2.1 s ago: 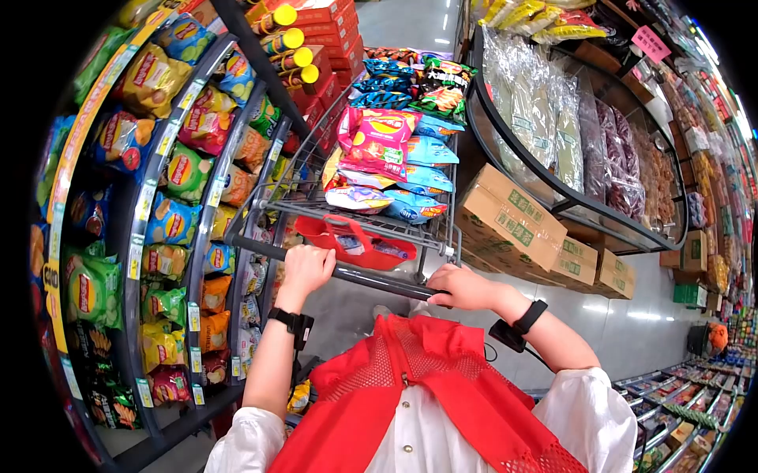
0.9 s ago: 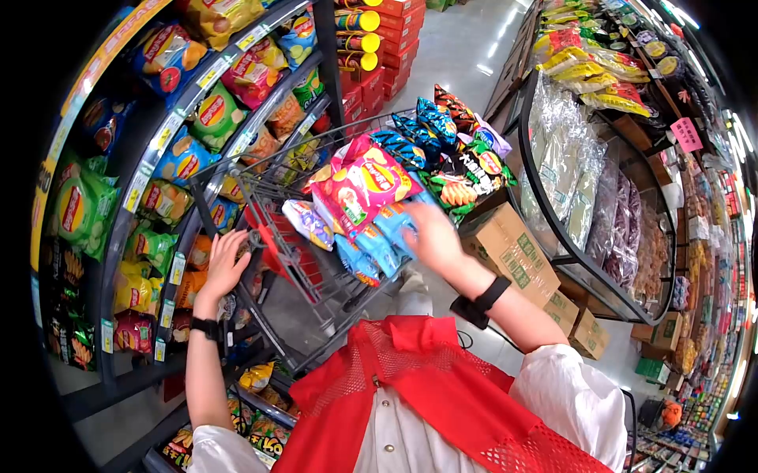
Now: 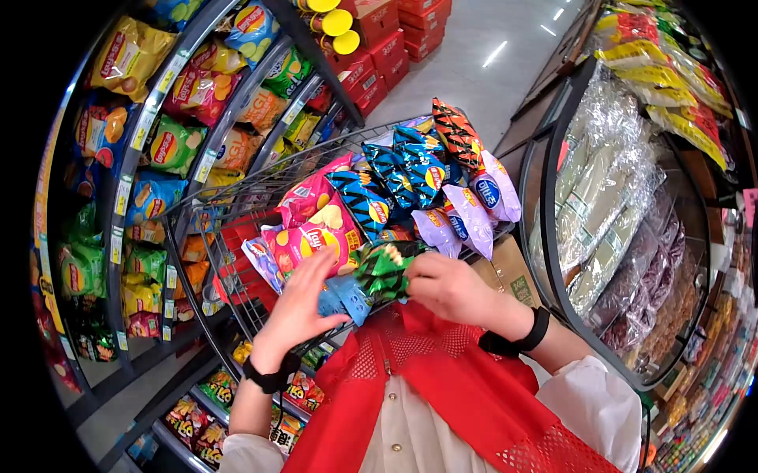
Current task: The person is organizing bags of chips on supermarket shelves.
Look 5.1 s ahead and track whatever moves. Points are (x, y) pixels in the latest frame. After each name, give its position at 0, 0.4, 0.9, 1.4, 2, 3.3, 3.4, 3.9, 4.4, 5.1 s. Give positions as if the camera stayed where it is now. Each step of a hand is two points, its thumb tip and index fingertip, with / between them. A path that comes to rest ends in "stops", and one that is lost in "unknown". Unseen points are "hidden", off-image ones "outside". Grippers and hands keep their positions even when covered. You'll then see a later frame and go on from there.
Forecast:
green and black chip bag: (385, 270) (371, 291) (321, 333) (316, 334) (271, 302) (275, 312) stops
red and black chip bag: (457, 134) (457, 134) (465, 110) (467, 111) (457, 89) (427, 210) (424, 214) (354, 257) (331, 276) (353, 250)
pink Lay's chip bag: (311, 242) (311, 242) (311, 242) (311, 242) (311, 242) (349, 292) (349, 298) (242, 363) (223, 423) (192, 397)
left hand: (344, 315)/(335, 252) (341, 312)/(328, 265) (311, 349)/(294, 323) (313, 347)/(292, 326) (276, 314)/(247, 315) (343, 304)/(339, 276) (334, 314)/(322, 285) (221, 382)/(225, 368) (217, 443)/(215, 430) (183, 422)/(184, 404)
right hand: (416, 296)/(420, 290) (410, 170)/(407, 150) (480, 106)/(484, 99) (481, 102)/(484, 97) (486, 75)/(491, 64) (451, 192)/(444, 175) (451, 195)/(444, 179) (375, 227)/(365, 211) (359, 279)/(373, 263) (352, 266)/(380, 249)

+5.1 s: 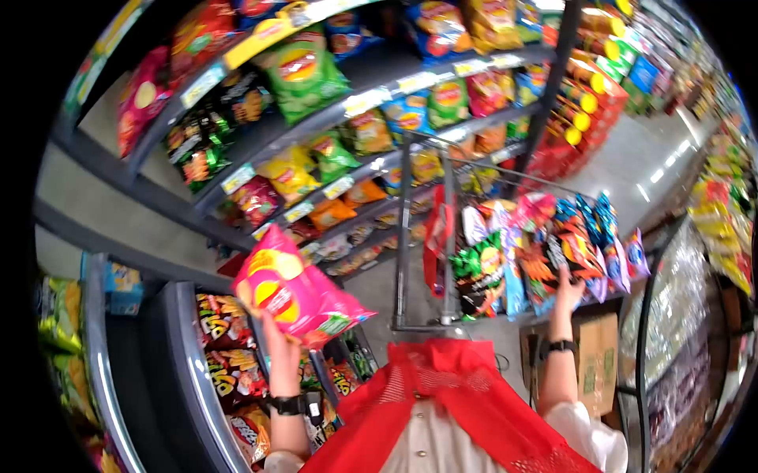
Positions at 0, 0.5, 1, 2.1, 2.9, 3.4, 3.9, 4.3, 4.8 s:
red and black chip bag: (559, 258) (578, 282) (503, 185) (373, 48) (373, 57) (525, 218) (524, 240) (486, 201) (491, 205)
pink Lay's chip bag: (296, 293) (313, 217) (278, 179) (255, 213) (243, 203) (336, 158) (378, 165) (380, 162) (374, 126)
left hand: (257, 307)/(270, 293) (278, 210)/(295, 206) (238, 170)/(254, 162) (234, 194)/(236, 186) (227, 173)/(226, 168) (312, 130)/(312, 139) (360, 133)/(360, 141) (363, 136)/(361, 139) (351, 119)/(354, 104)
right hand: (562, 264)/(576, 265) (583, 289)/(574, 276) (470, 182)/(453, 168) (361, 21)/(371, 10) (387, 24)/(397, 20) (538, 198)/(535, 200) (535, 226)/(539, 232) (462, 145)/(470, 140) (390, 75)/(394, 78)

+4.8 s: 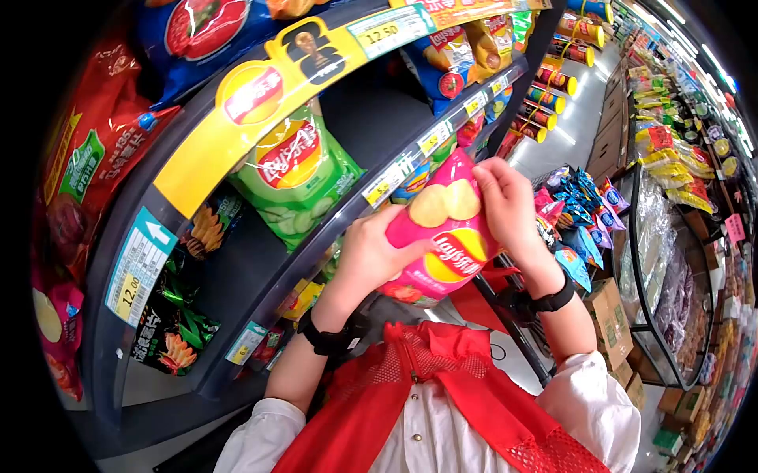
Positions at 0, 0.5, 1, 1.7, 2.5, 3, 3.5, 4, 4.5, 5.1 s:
red and black chip bag: (527, 248) (543, 249) stops
pink Lay's chip bag: (441, 231) (397, 227) (318, 282) (360, 261) (417, 117) (314, 74) (295, 71) (306, 67) (308, 66) (294, 70)
blue Lay's chip bag: hidden hidden hidden (356, 102) (586, 144) (584, 159) (581, 176) (580, 169) (586, 177) (593, 177)
left hand: (427, 240)/(410, 208) (381, 271)/(351, 218) (343, 322)/(290, 290) (369, 302)/(336, 275) (413, 121)/(404, 121) (309, 72)/(296, 74) (294, 73)/(277, 82) (326, 74)/(312, 72) (319, 85)/(316, 76) (299, 94)/(296, 87)
right hand: (475, 167)/(475, 169) (411, 67)/(402, 72) (304, 62)/(303, 40) (339, 74)/(341, 38) (600, 159)/(601, 143) (594, 175)/(594, 160) (592, 196)/(592, 185) (586, 189)/(587, 179) (592, 202)/(594, 192) (593, 206)/(596, 193)

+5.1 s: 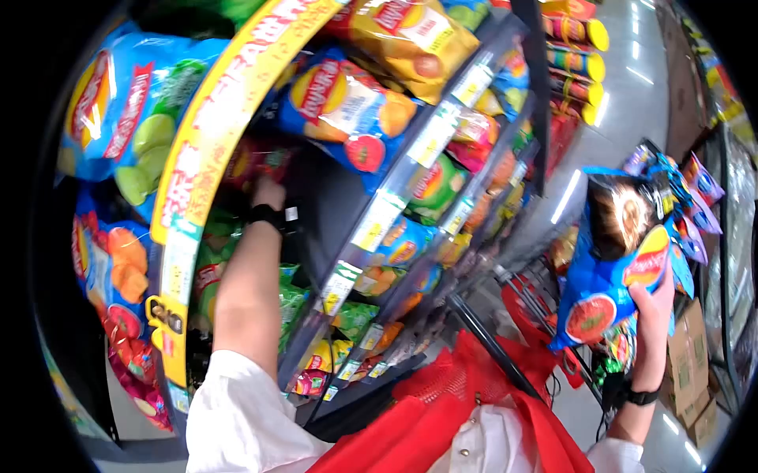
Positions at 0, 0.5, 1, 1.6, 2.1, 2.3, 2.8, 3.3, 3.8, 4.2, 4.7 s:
green and black chip bag: (616, 349) (616, 349) (616, 349) (616, 349) (616, 349) (616, 349) (616, 349) (609, 354) (612, 352) (653, 391) (549, 241)
pink Lay's chip bag: (258, 163) (254, 158) (263, 167) (265, 183) (293, 258) (336, 301) (572, 258) (625, 273) (639, 275) (647, 281) (639, 301)
blue Lay's chip bag: (616, 260) (749, 281) (731, 265) (700, 258) (694, 262) (703, 281) (672, 313) stops
left hand: (272, 185)/(271, 174) (267, 192)/(265, 164) (266, 170)/(271, 170) (261, 179)/(273, 189) (266, 281)/(289, 273) (311, 342)/(327, 321) (553, 254)/(553, 253) (614, 269)/(615, 267) (626, 276)/(619, 260) (623, 283)/(630, 253) (540, 354)/(562, 311)
right hand: (634, 279)/(652, 240) (752, 306)/(752, 283) (727, 295)/(725, 276) (714, 281)/(712, 262) (690, 281)/(703, 275) (716, 302)/(713, 284) (676, 307)/(683, 308) (612, 384)/(639, 359) (619, 377)/(618, 366) (674, 430)/(679, 420) (508, 374)/(489, 366)

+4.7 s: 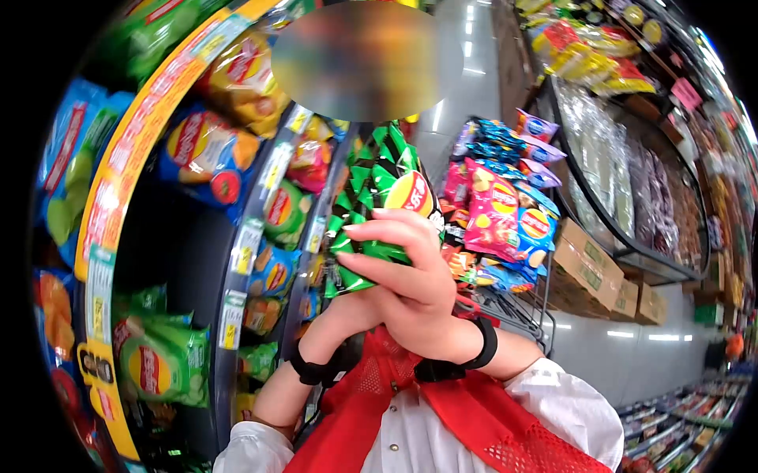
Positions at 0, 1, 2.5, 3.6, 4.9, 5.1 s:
green and black chip bag: (385, 207) (258, 278) (154, 253) (146, 261) (136, 249) (136, 249)
pink Lay's chip bag: (493, 210) (493, 210) (493, 210) (493, 210) (492, 208) (506, 218)
left hand: (414, 286)/(410, 241) (287, 353)/(243, 295) (229, 469)/(219, 446) (222, 418)/(219, 394) (488, 215)/(466, 196) (499, 229)/(486, 208)
right hand: (373, 275)/(347, 258) (200, 200)/(210, 206) (141, 241)/(128, 222) (145, 269)/(139, 251) (565, 303)/(572, 292) (569, 292)/(573, 281)

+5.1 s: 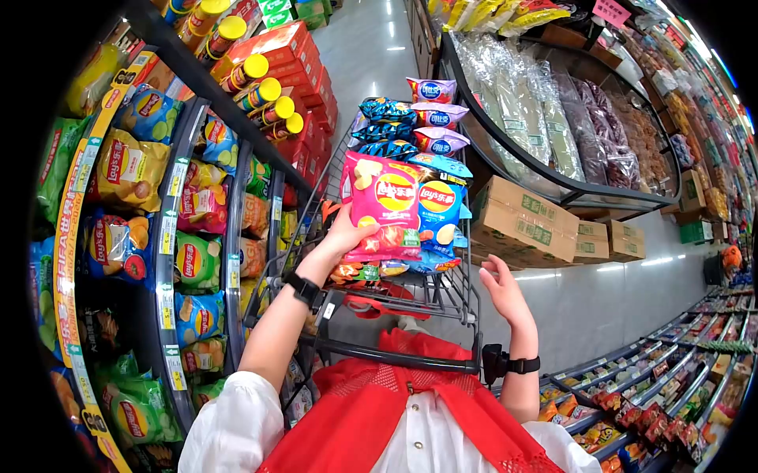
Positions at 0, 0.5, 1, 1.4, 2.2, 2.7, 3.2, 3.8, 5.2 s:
red and black chip bag: (353, 270) (353, 270) (352, 247) (346, 232) (117, 338) (109, 329) (112, 316) (110, 304) hidden
pink Lay's chip bag: (385, 207) (448, 249) (545, 245) (544, 245) (462, 192) (242, 237) (168, 262) (193, 247) (107, 341)
left hand: (376, 222)/(363, 203) (401, 269)/(400, 235) (346, 248)/(328, 250) (332, 230)/(336, 234) (135, 346)/(141, 340) (111, 340)/(110, 336) (100, 317)/(92, 329) (123, 308)/(122, 313) (142, 364)/(116, 358)
right hand: (480, 269)/(488, 253) (476, 254)/(468, 241) (562, 254)/(546, 244) (560, 254)/(544, 245) (486, 201)/(473, 197) (268, 248)/(269, 226) (191, 259)/(191, 243) (218, 247)/(219, 237) (115, 319)/(118, 309)

